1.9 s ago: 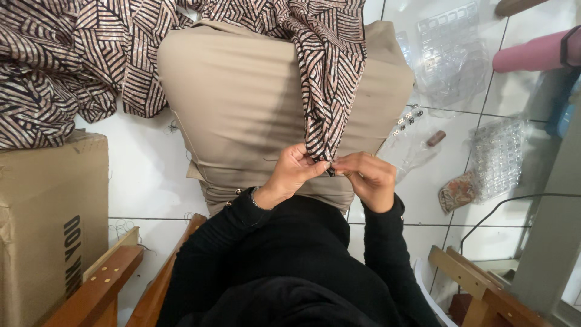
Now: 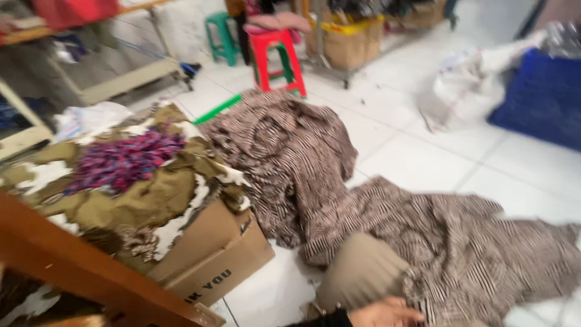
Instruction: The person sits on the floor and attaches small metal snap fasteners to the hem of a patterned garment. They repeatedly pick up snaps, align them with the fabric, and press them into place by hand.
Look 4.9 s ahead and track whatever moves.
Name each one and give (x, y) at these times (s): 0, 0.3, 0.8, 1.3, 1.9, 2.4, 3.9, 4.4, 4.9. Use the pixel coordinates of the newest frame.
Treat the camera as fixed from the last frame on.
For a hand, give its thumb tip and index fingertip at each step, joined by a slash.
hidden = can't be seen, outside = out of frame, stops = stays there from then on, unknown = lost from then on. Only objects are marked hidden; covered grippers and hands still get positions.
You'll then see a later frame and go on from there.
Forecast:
brown and black patterned garment: hidden (445, 238) (443, 247) (441, 250) (443, 251) (445, 251) (444, 254) stops
right hand: (460, 324)/(455, 319) outside outside outside outside outside outside outside outside

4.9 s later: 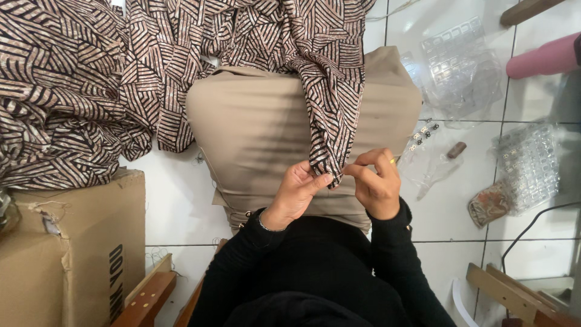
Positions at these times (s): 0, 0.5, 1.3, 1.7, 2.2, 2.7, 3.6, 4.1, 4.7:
sewing needle with dark thread: (341, 172) (343, 172) (343, 177) (343, 177) (345, 175) (345, 174) (342, 173) (320, 225) (344, 174)
left hand: (329, 176)/(333, 169) (329, 177)/(333, 170) (332, 180)/(338, 172) (332, 180)/(338, 172) (333, 177)/(338, 171) (333, 178)/(339, 171) (333, 174)/(335, 167) (326, 164)/(327, 160) (326, 166)/(328, 161)
right hand: (357, 172)/(347, 167) (358, 171)/(347, 167) (353, 171)/(346, 171) (354, 172)/(346, 171) (360, 172)/(350, 170) (361, 172)/(351, 170) (345, 171)/(346, 166) (333, 230)/(334, 228) (348, 174)/(365, 160)

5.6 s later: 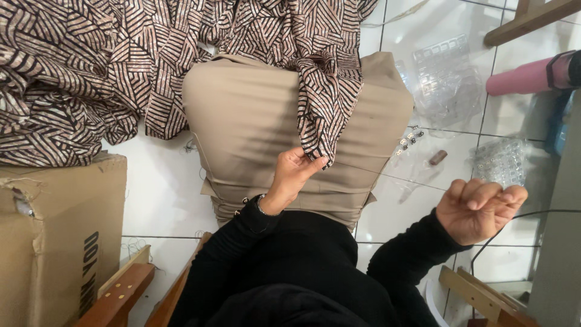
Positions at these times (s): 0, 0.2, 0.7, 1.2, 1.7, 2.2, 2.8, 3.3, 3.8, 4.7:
brown and black patterned garment: (309, 47) (306, 49) (304, 32) outside outside outside (266, 4) (266, 4) stops
sewing needle with dark thread: (481, 197) (493, 190) (345, 138) (306, 74) (298, 54) (299, 58) (299, 60) (296, 54) (291, 40) (289, 39)
left hand: (324, 160)/(325, 154) (326, 163)/(327, 155) (310, 137)/(316, 132) (291, 74)/(295, 70) (289, 67)/(291, 58) (291, 67)/(292, 61) (292, 70)/(292, 65) (292, 68)/(293, 63) stops
right hand: (490, 195)/(500, 199) (501, 175)/(507, 181) (355, 132)/(355, 132) (314, 78)/(313, 68) (305, 59)/(303, 47) (306, 61)/(302, 49) (308, 63)/(301, 50) (305, 56)/(297, 42) (297, 40)/(289, 26) (294, 36)/(289, 25)

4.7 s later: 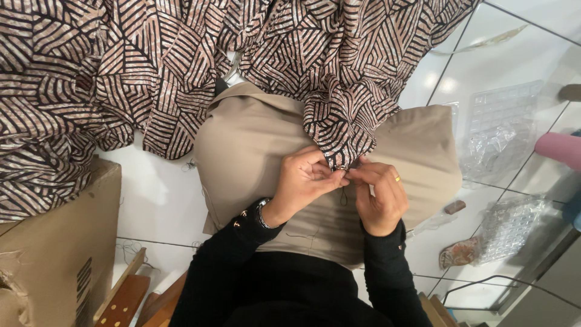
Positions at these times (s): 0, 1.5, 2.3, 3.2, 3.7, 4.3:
right hand: (353, 161)/(353, 160) (360, 172)/(359, 175) (363, 177)/(354, 172) (363, 174)/(365, 181) (360, 176)/(366, 184) (363, 171)/(368, 177)

